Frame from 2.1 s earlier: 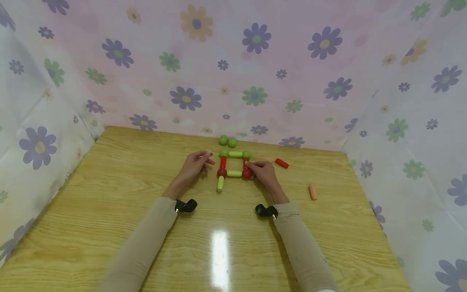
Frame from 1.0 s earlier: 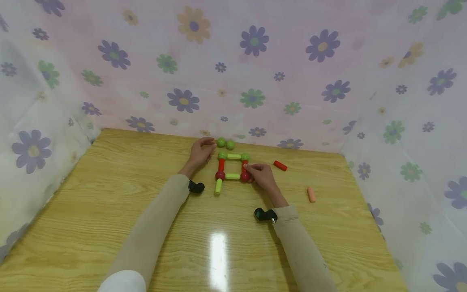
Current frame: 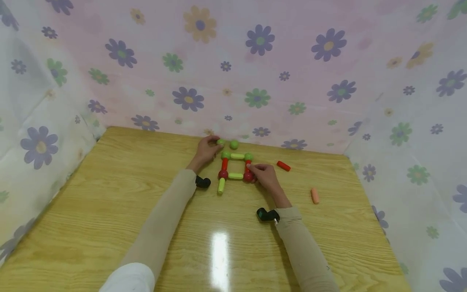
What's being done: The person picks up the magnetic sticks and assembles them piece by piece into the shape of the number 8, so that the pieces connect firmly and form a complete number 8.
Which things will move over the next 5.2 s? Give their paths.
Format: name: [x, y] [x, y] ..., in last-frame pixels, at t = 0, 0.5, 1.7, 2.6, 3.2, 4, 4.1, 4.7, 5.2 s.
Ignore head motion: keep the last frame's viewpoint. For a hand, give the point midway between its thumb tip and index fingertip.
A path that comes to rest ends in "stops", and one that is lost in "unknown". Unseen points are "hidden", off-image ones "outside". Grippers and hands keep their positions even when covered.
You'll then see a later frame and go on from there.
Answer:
green magnetic ball: [220, 144] [217, 151] [210, 187] [218, 195] stops
left hand: [225, 142] [222, 149] [215, 188] [223, 196] stops
right hand: [251, 167] [252, 167] [253, 167] [252, 167] [251, 166] [253, 168] [255, 169] [270, 173] [295, 173]

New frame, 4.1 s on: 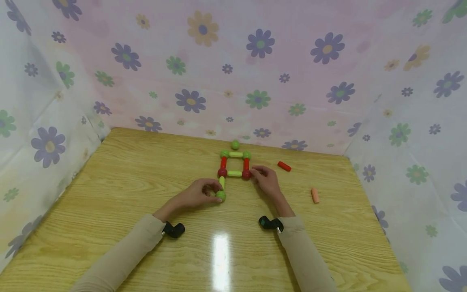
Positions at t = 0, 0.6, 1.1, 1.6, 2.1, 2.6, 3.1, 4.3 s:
orange magnetic stick: [315, 195] [315, 195] [315, 195] [315, 195] [312, 193] [278, 194] [241, 204] [234, 197]
right hand: [256, 169] [271, 173] [295, 173] [316, 177] [314, 192] [280, 195] [243, 205] [240, 198]

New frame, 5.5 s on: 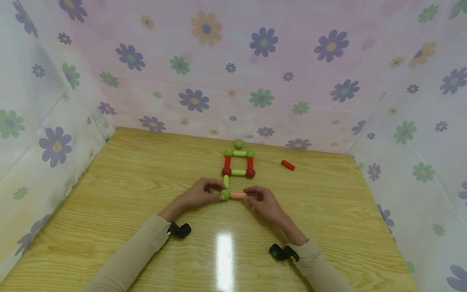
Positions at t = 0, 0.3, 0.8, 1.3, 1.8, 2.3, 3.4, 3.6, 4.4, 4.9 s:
green magnetic ball: [239, 144] [239, 144] [239, 144] [239, 144] [239, 144] [238, 145] [251, 151] [250, 161] [252, 193] [252, 195]
right hand: [248, 195] [255, 190] [265, 172] [258, 156] [246, 138] [240, 145] [254, 149] [255, 158] [258, 190] [257, 193]

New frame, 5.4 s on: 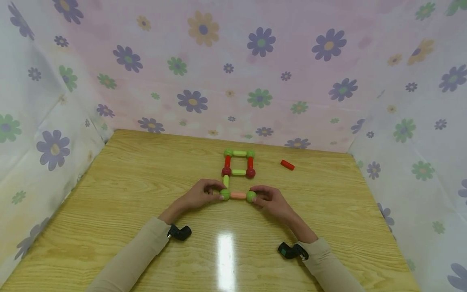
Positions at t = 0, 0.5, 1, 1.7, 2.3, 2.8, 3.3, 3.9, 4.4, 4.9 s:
red magnetic stick: [287, 165] [287, 165] [287, 165] [287, 165] [287, 164] [288, 166] [290, 167] [285, 166] [273, 163] [256, 178]
right hand: [256, 195] [257, 194] [269, 184] [300, 169] [293, 166] [295, 167] [297, 168] [294, 167] [280, 164] [263, 173]

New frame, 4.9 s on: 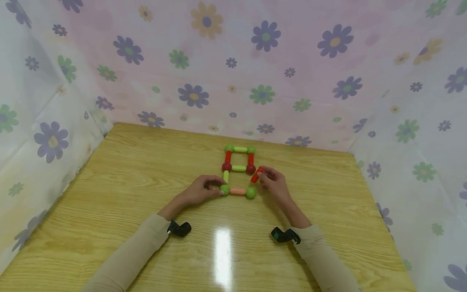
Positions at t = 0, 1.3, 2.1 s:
right hand: [264, 171] [256, 177] [257, 180]

